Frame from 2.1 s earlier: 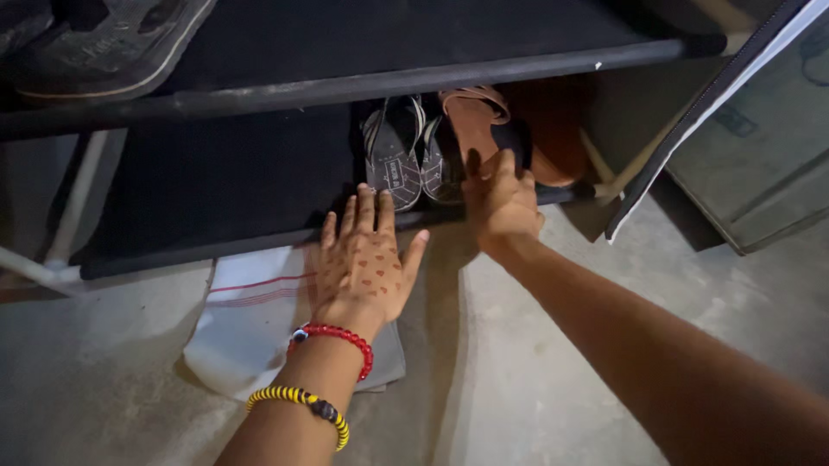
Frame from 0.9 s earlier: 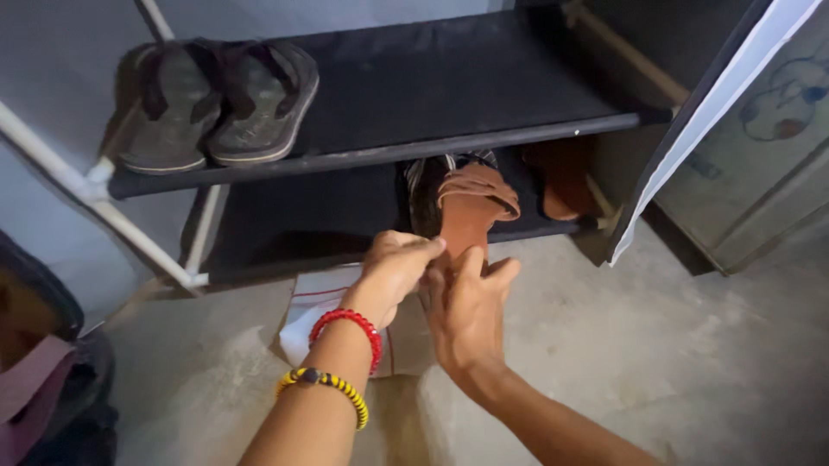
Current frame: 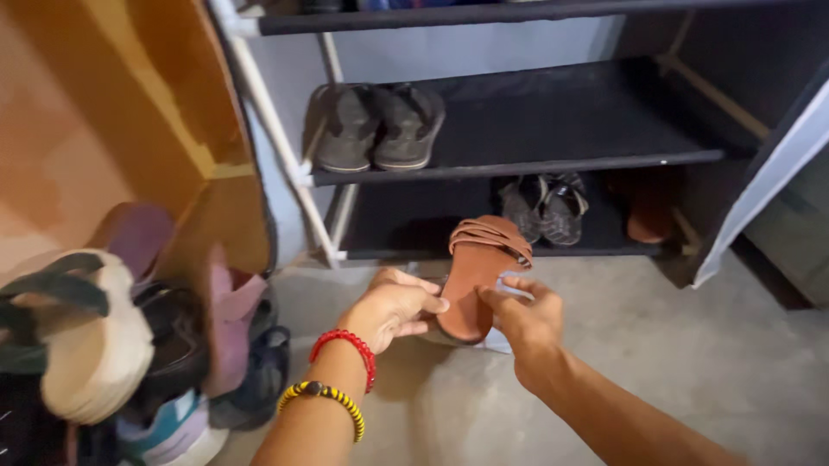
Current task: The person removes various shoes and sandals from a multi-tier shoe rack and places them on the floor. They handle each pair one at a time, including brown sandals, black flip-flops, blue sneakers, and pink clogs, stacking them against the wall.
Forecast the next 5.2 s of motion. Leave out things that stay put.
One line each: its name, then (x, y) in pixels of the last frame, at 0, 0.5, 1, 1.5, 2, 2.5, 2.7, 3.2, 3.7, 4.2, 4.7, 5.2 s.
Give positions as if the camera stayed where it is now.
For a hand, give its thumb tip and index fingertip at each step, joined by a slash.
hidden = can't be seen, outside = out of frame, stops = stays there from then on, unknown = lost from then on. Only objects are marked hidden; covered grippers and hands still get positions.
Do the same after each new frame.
brown strappy slide sandal: (479, 274) (354, 329) (203, 354) (48, 352) (6, 378) outside outside stops
left hand: (445, 305)/(443, 291) (311, 388)/(317, 354) (151, 459)/(182, 418) outside/(57, 422) outside outside (63, 392)/(4, 336) (236, 330)/(205, 277) (362, 296)/(334, 257) (447, 274)/(421, 239) (492, 260)/(466, 230) (504, 253)/(480, 227)
right hand: (485, 295)/(503, 286) (358, 343)/(359, 338) (208, 383)/(247, 343) (63, 387)/(91, 346) (53, 402)/(53, 354) (54, 427)/(44, 361) (115, 399)/(106, 337) (292, 324)/(303, 280) (407, 308)/(422, 276) (483, 281)/(498, 253) (520, 261)/(540, 232) (530, 243)/(562, 219)

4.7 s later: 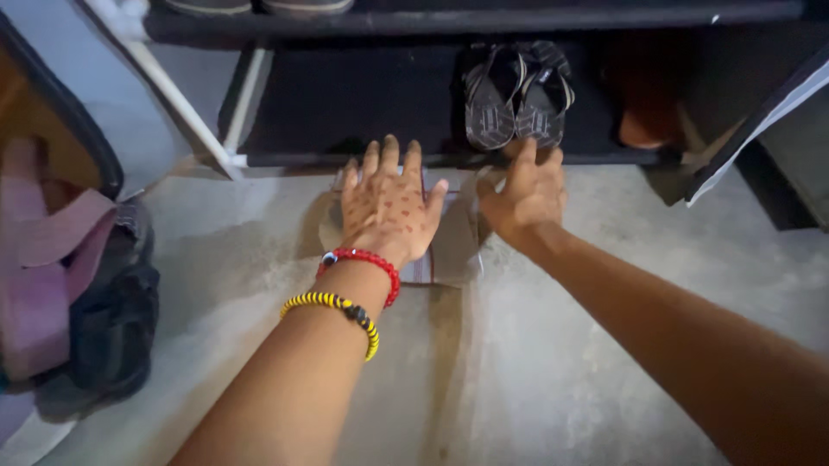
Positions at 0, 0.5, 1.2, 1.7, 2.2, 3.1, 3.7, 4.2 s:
black flip-flop with striped straps: (544, 97) (544, 97) (532, 97) (528, 96) (522, 128) (361, 178) (65, 232) outside
left hand: (443, 183)/(411, 140) (462, 173)/(434, 137) (465, 178)/(436, 146) (460, 179)/(432, 142) (455, 165)/(417, 148) (379, 197)/(372, 205) (167, 232)/(186, 228) outside
right hand: (482, 184)/(512, 144) (499, 159)/(542, 127) (493, 141)/(529, 115) (548, 136)/(562, 128) (534, 206)/(521, 189) (404, 252)/(411, 222) (161, 290)/(176, 264) outside

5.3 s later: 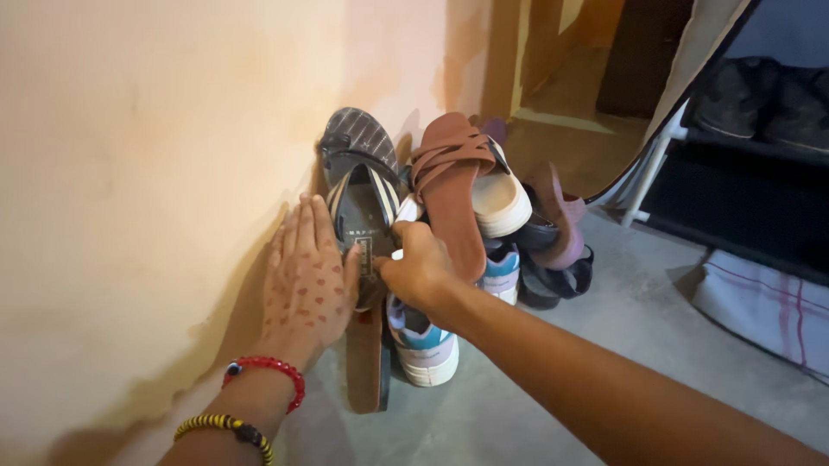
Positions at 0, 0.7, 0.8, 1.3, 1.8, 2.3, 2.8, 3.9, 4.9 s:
black flip-flop with striped straps: (360, 201) (362, 267) stops
left hand: (358, 246)/(313, 196) (386, 238)/(348, 183) (395, 225)/(355, 169) (469, 200)/(436, 144) (603, 199)/(575, 142) (720, 233)/(690, 180) (795, 256)/(761, 208) outside outside
right hand: (377, 261)/(384, 241) (399, 256)/(412, 191) (411, 254)/(422, 190) (466, 227)/(479, 179) (597, 230)/(625, 186) (716, 253)/(744, 220) (794, 286)/(826, 261) outside outside

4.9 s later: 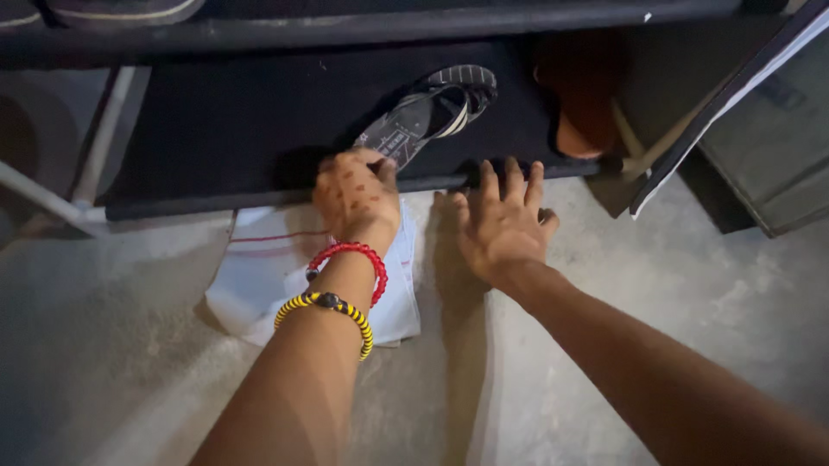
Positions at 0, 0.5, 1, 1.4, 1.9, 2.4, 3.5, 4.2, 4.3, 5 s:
black flip-flop with striped straps: (427, 116) (436, 119) (421, 132) (407, 158) (343, 197) (198, 290) (145, 387) (109, 371) stops
left hand: (391, 167)/(380, 165) (382, 166)/(369, 164) (375, 170)/(367, 172) (344, 214)/(345, 216) (300, 261)/(292, 237) (127, 348)/(132, 328) outside/(66, 465) (32, 458)/(49, 447) (55, 426)/(48, 425) (239, 283)/(193, 246)
right hand: (458, 200)/(489, 163) (400, 188)/(428, 163) (424, 169)/(426, 156) (386, 190)/(428, 170) (337, 252)/(344, 228) (160, 384)/(176, 342) outside (150, 439)/(193, 386) (181, 407)/(205, 360) (327, 280)/(348, 243)

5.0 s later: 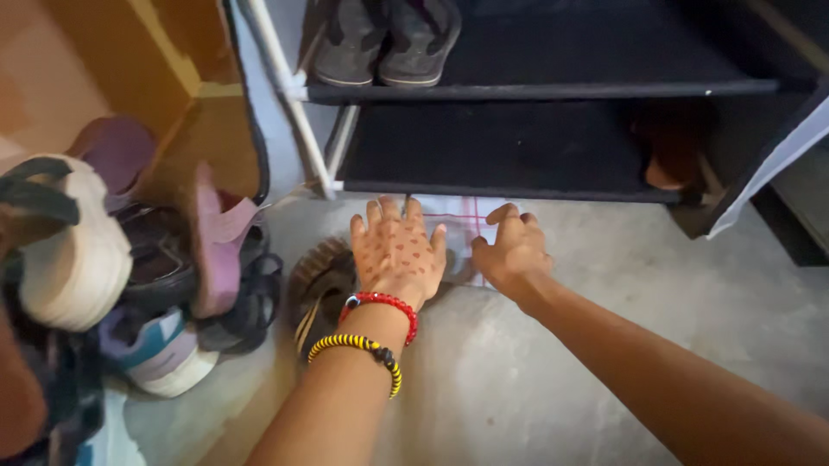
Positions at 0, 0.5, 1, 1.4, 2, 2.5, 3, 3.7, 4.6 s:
brown strappy slide sandal: (671, 150) (671, 150) (671, 150) (671, 150) (671, 150) (671, 150) (679, 149) (636, 157) (501, 202)
left hand: (439, 227)/(408, 204) (509, 202)/(479, 176) (554, 209)/(526, 183) (573, 205)/(551, 172) (583, 203)/(551, 173) (588, 203)/(545, 181) (592, 201)/(544, 183) (583, 198)/(545, 185) (493, 227)/(472, 223)
right hand: (479, 245)/(495, 224) (557, 214)/(575, 196) (577, 216)/(607, 194) (592, 200)/(627, 175) (608, 188)/(649, 167) (599, 189)/(682, 159) (634, 176)/(677, 174) (623, 183)/(636, 193) (521, 243)/(514, 238)

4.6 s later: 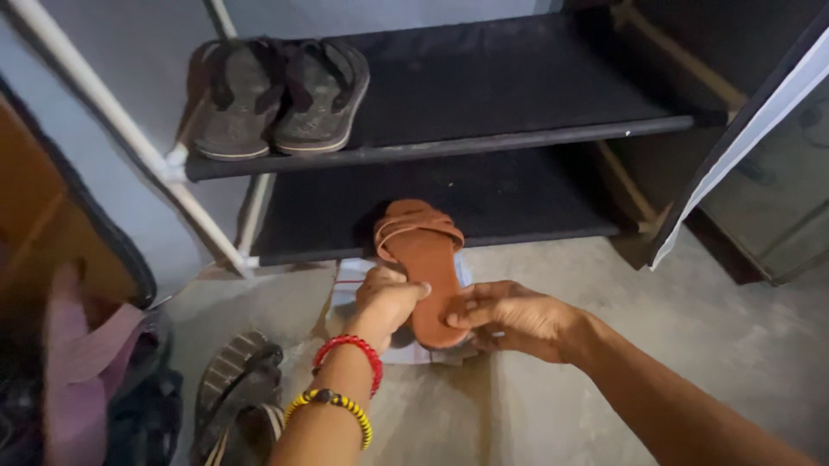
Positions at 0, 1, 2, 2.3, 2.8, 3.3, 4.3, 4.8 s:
brown strappy slide sandal: (426, 269) (230, 411) outside outside outside outside hidden hidden
left hand: (426, 289)/(405, 284) (244, 431)/(247, 403) (185, 441)/(194, 412) (158, 449)/(164, 420) (190, 330)/(187, 311) (254, 221)/(202, 156) (300, 199)/(286, 142) (317, 180)/(291, 143)
right hand: (450, 318)/(445, 306) (263, 439)/(286, 419) outside (187, 425)/(228, 421) (264, 326)/(265, 310) (291, 213)/(291, 173) (340, 225)/(309, 133) (318, 207)/(315, 140)

